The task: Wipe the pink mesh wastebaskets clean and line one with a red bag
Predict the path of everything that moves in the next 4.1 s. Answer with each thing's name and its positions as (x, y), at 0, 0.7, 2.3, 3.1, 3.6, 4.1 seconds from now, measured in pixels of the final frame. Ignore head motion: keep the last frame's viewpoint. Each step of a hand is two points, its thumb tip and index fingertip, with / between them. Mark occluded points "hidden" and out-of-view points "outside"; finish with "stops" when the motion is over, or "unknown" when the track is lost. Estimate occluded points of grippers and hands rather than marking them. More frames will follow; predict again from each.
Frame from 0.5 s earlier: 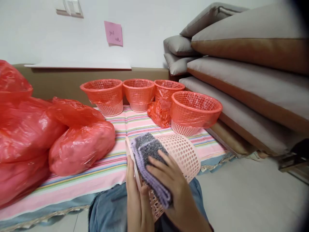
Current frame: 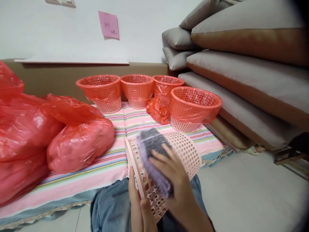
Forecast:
pink mesh wastebasket: (164, 169) (165, 175) (161, 156) (163, 172) (164, 176) (164, 181)
gray and purple cleaning cloth: (154, 160) (191, 144) (161, 175) (200, 149) (160, 162) (192, 144)
left hand: (139, 193)/(132, 168) (150, 170)/(136, 159) (133, 130)/(140, 129) (141, 172)/(138, 163) unknown
right hand: (161, 179)/(153, 158) (193, 157)/(187, 143) (168, 200)/(158, 188) (200, 159)/(196, 147) (168, 186)/(157, 168) (191, 155)/(188, 143)

